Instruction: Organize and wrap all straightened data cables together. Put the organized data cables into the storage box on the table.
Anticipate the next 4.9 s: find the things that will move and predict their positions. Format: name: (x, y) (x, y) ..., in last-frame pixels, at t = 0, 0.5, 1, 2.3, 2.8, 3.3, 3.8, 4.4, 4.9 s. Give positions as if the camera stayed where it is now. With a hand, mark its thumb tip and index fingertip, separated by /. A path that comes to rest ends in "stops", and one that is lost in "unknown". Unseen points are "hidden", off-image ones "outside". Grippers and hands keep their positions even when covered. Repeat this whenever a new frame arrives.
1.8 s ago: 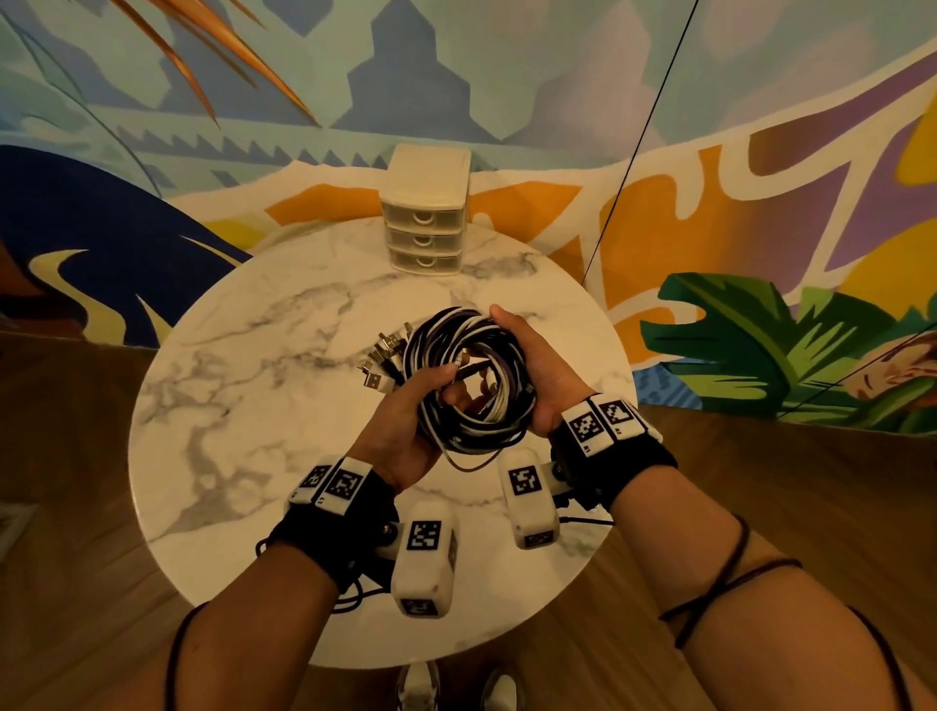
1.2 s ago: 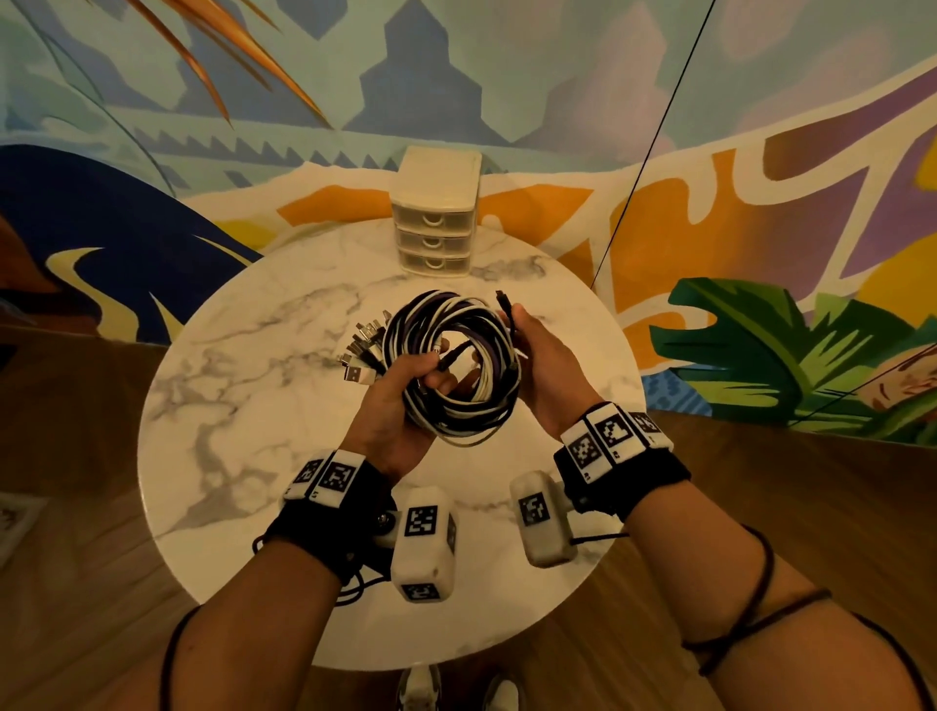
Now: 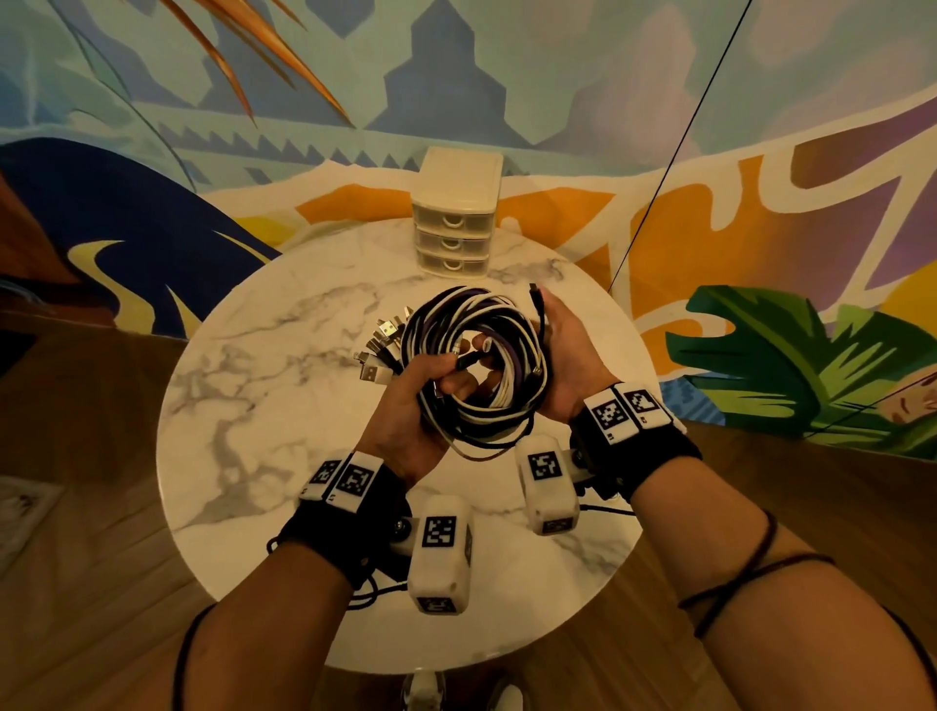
coiled black and white cable bundle: (473, 367) (481, 362) (494, 376) (464, 364) (482, 364) (503, 370) (454, 313) (391, 275) (359, 271)
left hand: (455, 357)/(460, 358) (465, 360)/(465, 373) (481, 375)/(503, 357) (459, 365)/(475, 336) (477, 360)/(492, 340) (500, 361)/(496, 352) (449, 291)/(446, 292) (382, 262)/(384, 258) (350, 256)/(352, 256)
right hand: (532, 293)/(475, 322) (487, 271)/(468, 293) (502, 294)/(483, 316) (527, 281)/(479, 337) (513, 299)/(489, 314) (526, 308)/(517, 326) (481, 269)/(477, 281) (463, 248)/(445, 262) (442, 293)/(449, 258)

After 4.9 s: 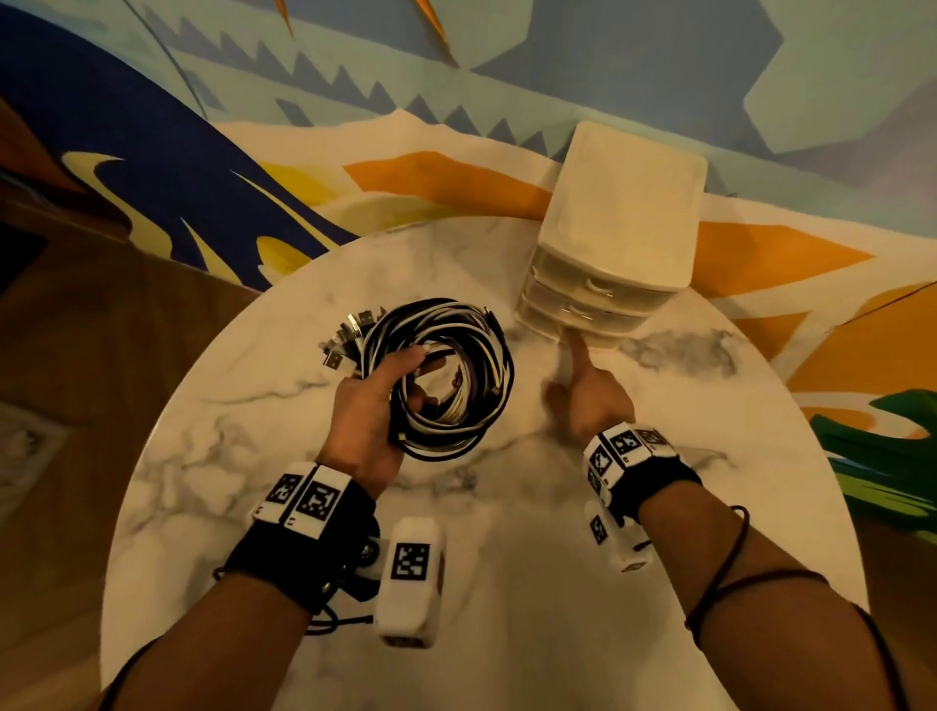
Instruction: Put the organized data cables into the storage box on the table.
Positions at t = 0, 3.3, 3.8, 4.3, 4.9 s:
coiled black and white cable bundle: (436, 377) (565, 392) (569, 387) (561, 389) (560, 391)
translucent plastic drawer: (570, 330) (570, 386) stops
right hand: (550, 381)/(570, 322) (568, 396)/(563, 350) (547, 437)/(563, 381) (524, 425)/(541, 366) (512, 416)/(535, 360)

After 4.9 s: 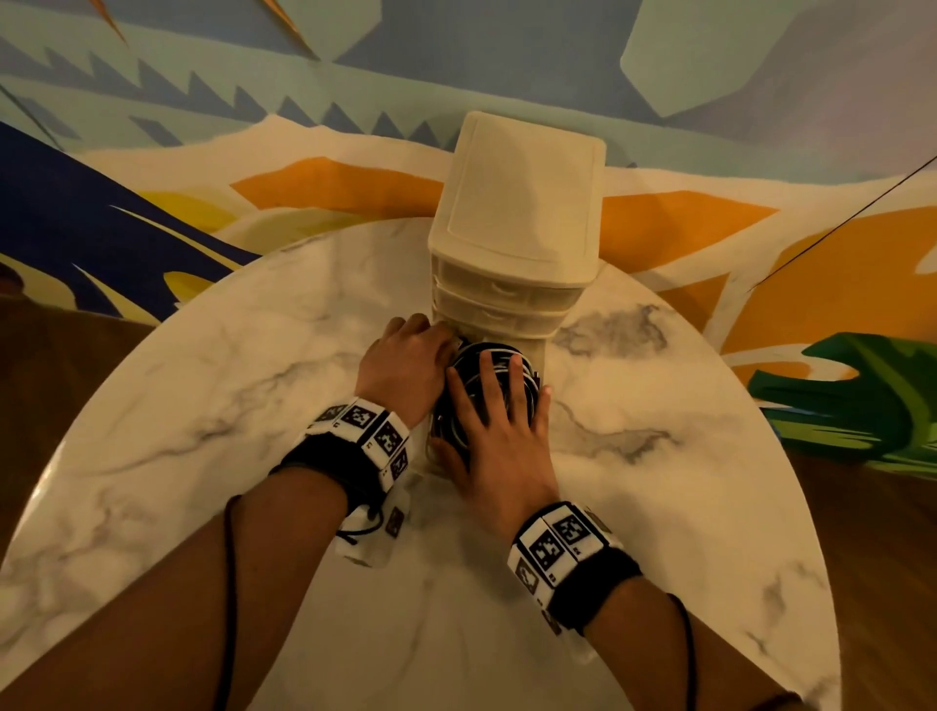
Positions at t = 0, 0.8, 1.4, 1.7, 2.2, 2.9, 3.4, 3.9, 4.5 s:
coiled black and white cable bundle: (486, 396) (483, 393) (487, 395) (492, 395) (486, 381) (487, 378) (489, 377) (494, 374) (493, 364)
translucent plastic drawer: (488, 396) (488, 396) (488, 396) (488, 396) (486, 383) (486, 380) (489, 376) stops
left hand: (449, 342)/(451, 335) (452, 353)/(441, 347) (471, 391)/(442, 365) (473, 389)/(445, 363) (467, 370)/(446, 348) (480, 377)/(471, 341) (485, 370)/(481, 336) (490, 383)/(484, 332) (499, 395)/(494, 381)
right hand: (434, 433)/(453, 368) (413, 471)/(455, 361) (417, 473)/(462, 369) (454, 500)/(476, 397) (456, 448)/(472, 377) (457, 454)/(472, 363) (466, 447)/(476, 356) (466, 433)/(501, 347) (470, 435)/(486, 354)

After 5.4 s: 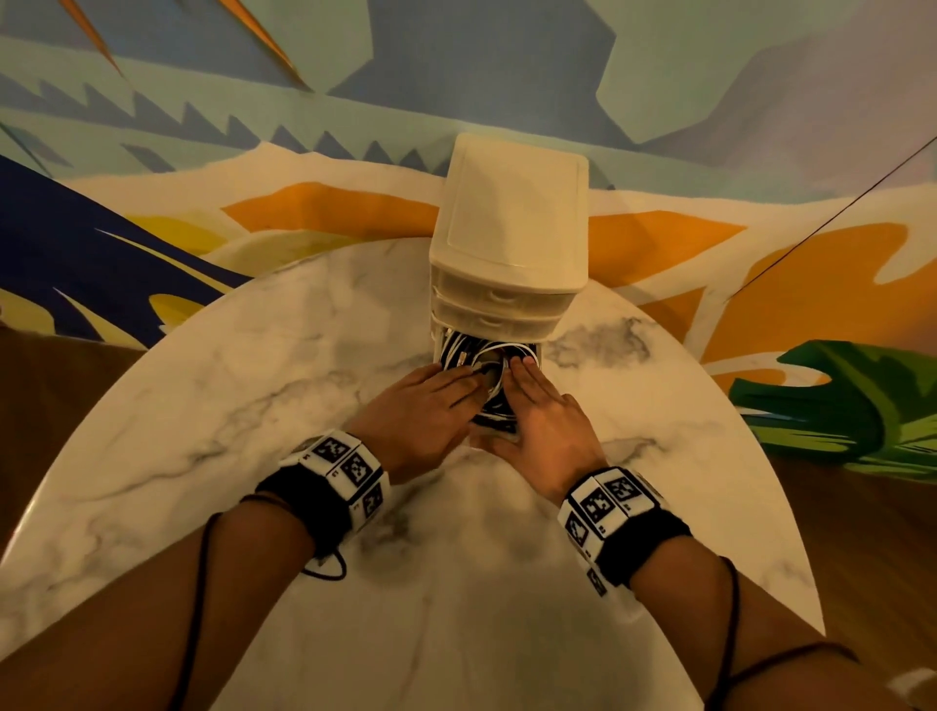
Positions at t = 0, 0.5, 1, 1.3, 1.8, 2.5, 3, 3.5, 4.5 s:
coiled black and white cable bundle: (489, 377) (492, 377) (488, 380) (494, 388) (498, 392) (485, 394) (490, 393) (494, 375) (500, 350)
translucent plastic drawer: (486, 384) (487, 383) (486, 387) (491, 395) (492, 400) (485, 402) (487, 402) (492, 381) (500, 358)
left hand: (474, 424)/(483, 390) (496, 422)/(500, 357) (482, 410)/(476, 345) (474, 389)/(465, 361) (486, 361)/(476, 327) (452, 380)/(445, 369) (481, 382)/(463, 349) (500, 404)/(478, 349) (465, 376)/(472, 372)
right hand: (469, 432)/(501, 362) (474, 425)/(512, 361) (469, 427)/(512, 358) (476, 443)/(525, 393) (485, 445)/(513, 373) (489, 453)/(512, 380) (485, 448)/(508, 379) (487, 417)/(517, 352) (510, 378)/(524, 354)

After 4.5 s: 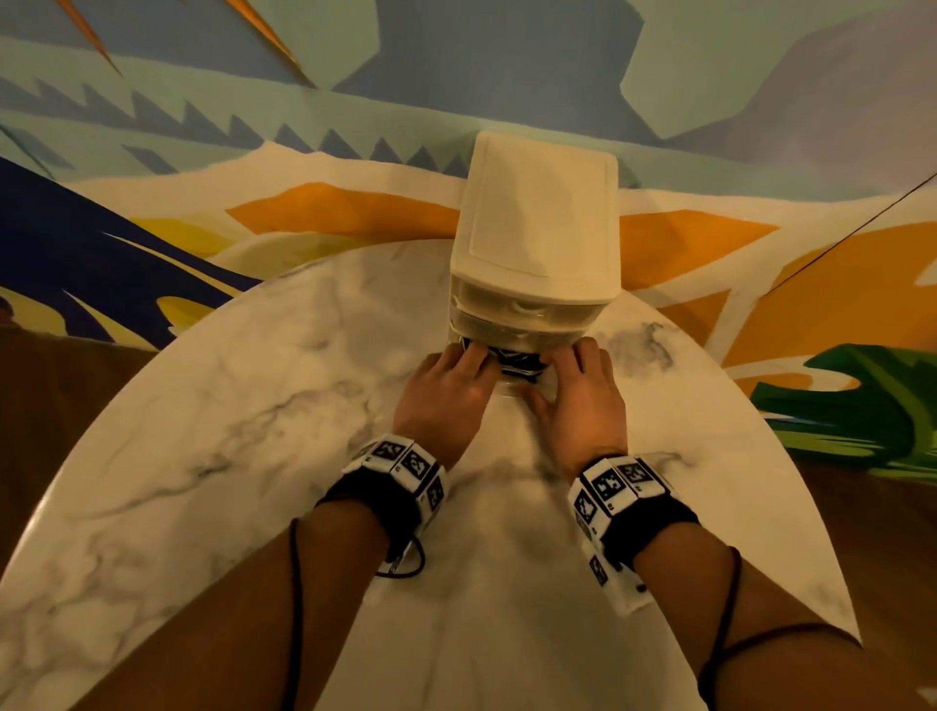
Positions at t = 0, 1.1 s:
right hand: (526, 390)/(540, 364) (540, 403)/(540, 369)

